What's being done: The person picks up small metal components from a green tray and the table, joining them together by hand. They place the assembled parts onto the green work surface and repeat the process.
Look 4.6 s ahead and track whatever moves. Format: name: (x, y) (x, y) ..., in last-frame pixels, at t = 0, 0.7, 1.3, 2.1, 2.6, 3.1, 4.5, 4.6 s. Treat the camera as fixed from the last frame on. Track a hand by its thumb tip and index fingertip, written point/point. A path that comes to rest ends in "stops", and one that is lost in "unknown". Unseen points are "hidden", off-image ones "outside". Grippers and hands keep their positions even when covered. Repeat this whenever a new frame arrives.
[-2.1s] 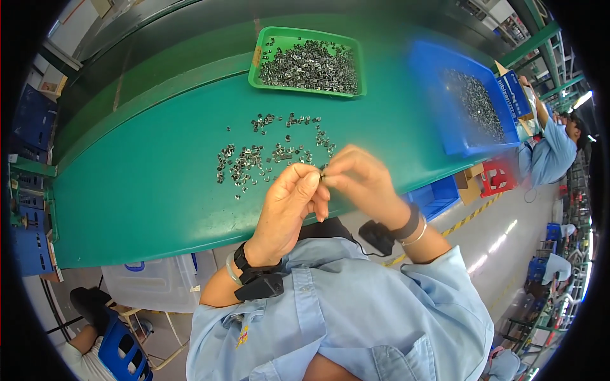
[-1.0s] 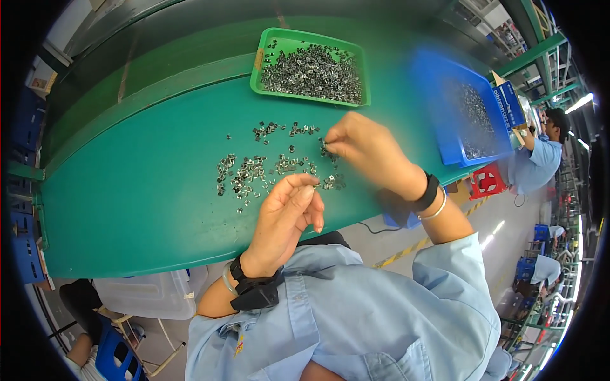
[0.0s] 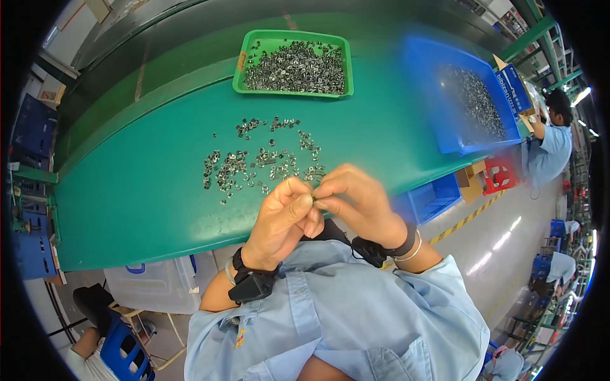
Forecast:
left hand: (301, 195)/(307, 200) (296, 191)/(306, 196) (299, 194)/(305, 197) (293, 193)/(303, 197) (292, 194)/(302, 198) (295, 194)/(303, 194) (286, 192)/(298, 183) (285, 193)/(297, 182)

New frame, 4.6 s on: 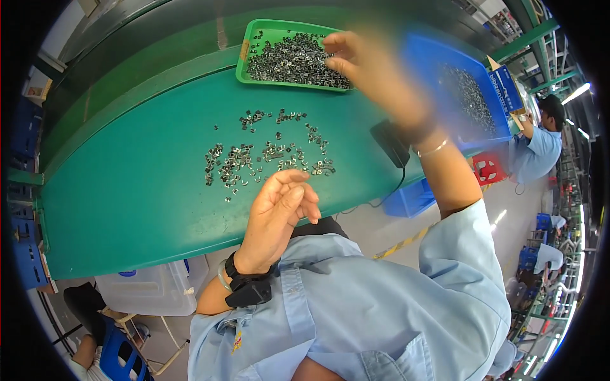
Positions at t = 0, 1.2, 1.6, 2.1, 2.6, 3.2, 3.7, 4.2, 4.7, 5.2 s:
pile of small metal parts: (261, 153) (268, 153) (302, 146) (290, 165) (300, 149) (284, 134) (284, 141) stops
small metal clip: hidden hidden hidden hidden hidden hidden (356, 140) (298, 197) (285, 197) (304, 192)
left hand: (296, 188)/(307, 177) (258, 154)/(229, 115) (313, 170)/(303, 120) unknown
right hand: (336, 65)/(333, 59) (280, 108)/(266, 99) (336, 136)/(317, 126) (338, 184)/(317, 159) (359, 166)/(344, 142) (373, 144)/(366, 129) (366, 148)/(368, 136) (303, 203)/(305, 191) (294, 205)/(296, 193) (310, 198)/(315, 189)

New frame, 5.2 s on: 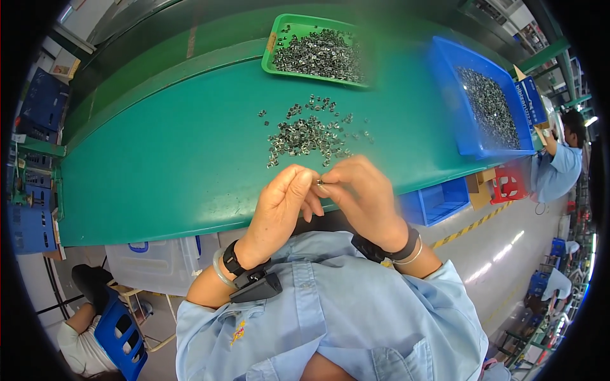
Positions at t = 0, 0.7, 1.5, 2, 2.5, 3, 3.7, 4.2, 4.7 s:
small metal clip: (319, 181) (325, 194) (337, 190) (328, 190) (324, 189) (324, 185) (327, 190) (325, 190) hidden
left hand: (307, 175)/(319, 186) (316, 186)/(320, 195) (321, 185)/(330, 191) (312, 185)/(323, 189) (309, 184)/(318, 188) (311, 186)/(321, 186) (310, 183)/(319, 189) (312, 182)/(318, 191) (304, 179)/(318, 179)
right hand: (325, 188)/(330, 178) (331, 199)/(333, 191) (341, 195)/(347, 188) (333, 195)/(338, 188) (328, 192)/(331, 189) (330, 189)/(335, 183) (330, 193)/(334, 188) (329, 192)/(333, 188) (373, 108)/(371, 106)

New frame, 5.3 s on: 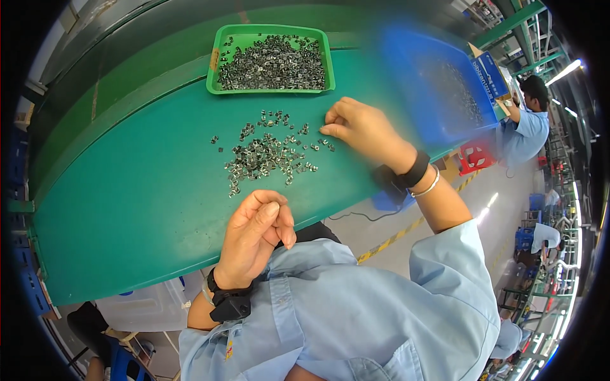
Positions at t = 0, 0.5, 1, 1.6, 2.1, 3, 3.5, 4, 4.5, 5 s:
small metal clip: hidden (311, 160) (303, 176) (293, 196) (294, 197) (301, 198) (302, 208) (294, 210) (299, 202) (299, 201)
left hand: (271, 204)/(282, 203) (280, 196)/(293, 192) (283, 194)/(292, 193) (283, 199)/(293, 196) (284, 200)/(294, 198) (288, 198)/(295, 204) (285, 206)/(296, 207) (280, 210)/(288, 209) (284, 204)/(293, 206) (290, 202)/(295, 203)
right hand: (331, 128)/(334, 123) (317, 171)/(312, 151) (304, 203)/(270, 184) (302, 202)/(301, 192) (301, 203)/(302, 193) (305, 205)/(308, 194) (305, 210)/(311, 200) (299, 213)/(302, 207) (302, 205)/(309, 198) (305, 204)/(308, 197)

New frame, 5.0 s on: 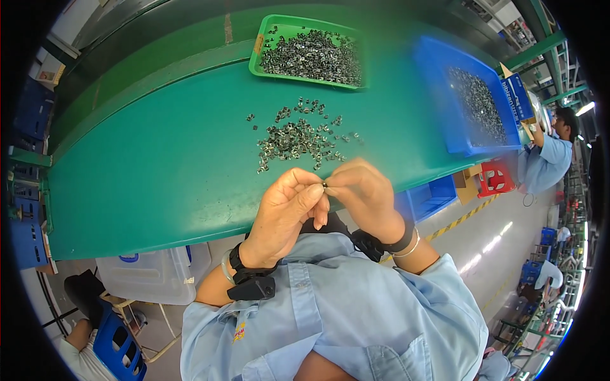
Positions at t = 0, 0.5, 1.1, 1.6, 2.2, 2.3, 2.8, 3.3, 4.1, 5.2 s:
small metal clip: (324, 185) (351, 66) hidden hidden hidden hidden hidden hidden hidden hidden
small metal clip: hidden hidden (361, 144) (335, 171) (329, 180) (328, 179) (327, 187) (334, 189) (330, 190) (338, 155)
left hand: (315, 185)/(320, 186) (304, 175)/(315, 172) (304, 183)/(314, 181) (329, 176)/(335, 173) (318, 178)/(330, 179) (319, 178)/(330, 181) (318, 181)/(321, 191) (326, 181)/(324, 191) (318, 184)/(323, 189) (310, 175)/(322, 177)
right hand: (329, 189)/(333, 182) (355, 69)/(358, 68) (367, 151)/(371, 144) (344, 181)/(347, 167) (337, 185)/(340, 174) (336, 185)/(338, 175) (334, 195)/(335, 184) (339, 194)/(340, 183) (332, 195)/(338, 186) (340, 156)/(346, 149)

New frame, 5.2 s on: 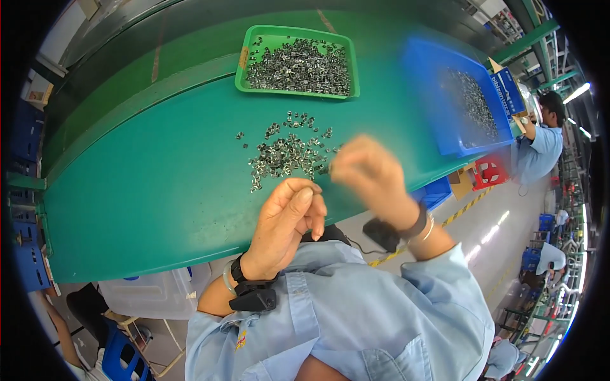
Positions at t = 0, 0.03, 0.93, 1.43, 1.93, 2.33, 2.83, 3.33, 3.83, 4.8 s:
small metal clip: (331, 170) (334, 155) hidden hidden hidden hidden hidden hidden hidden hidden
small metal clip: hidden hidden (350, 151) (327, 184) (325, 198) (326, 198) (329, 210) (329, 205) (326, 208) (322, 200)
left hand: (304, 191)/(316, 192) (302, 190)/(314, 190) (300, 194)/(314, 191) (314, 184)/(330, 183) (316, 198)/(326, 198) (318, 200)/(324, 198) (319, 208)/(324, 208) (318, 202)/(325, 206) (313, 203)/(320, 206) (312, 201)/(317, 204)
right hand: (333, 170)/(338, 163) (337, 153)/(340, 146) (361, 157)/(359, 150) (330, 190)/(336, 178) (333, 203)/(337, 195) (333, 202)/(336, 197) (333, 212)/(335, 204) (334, 209)/(338, 202) (329, 210)/(334, 204) (326, 205)/(330, 199)

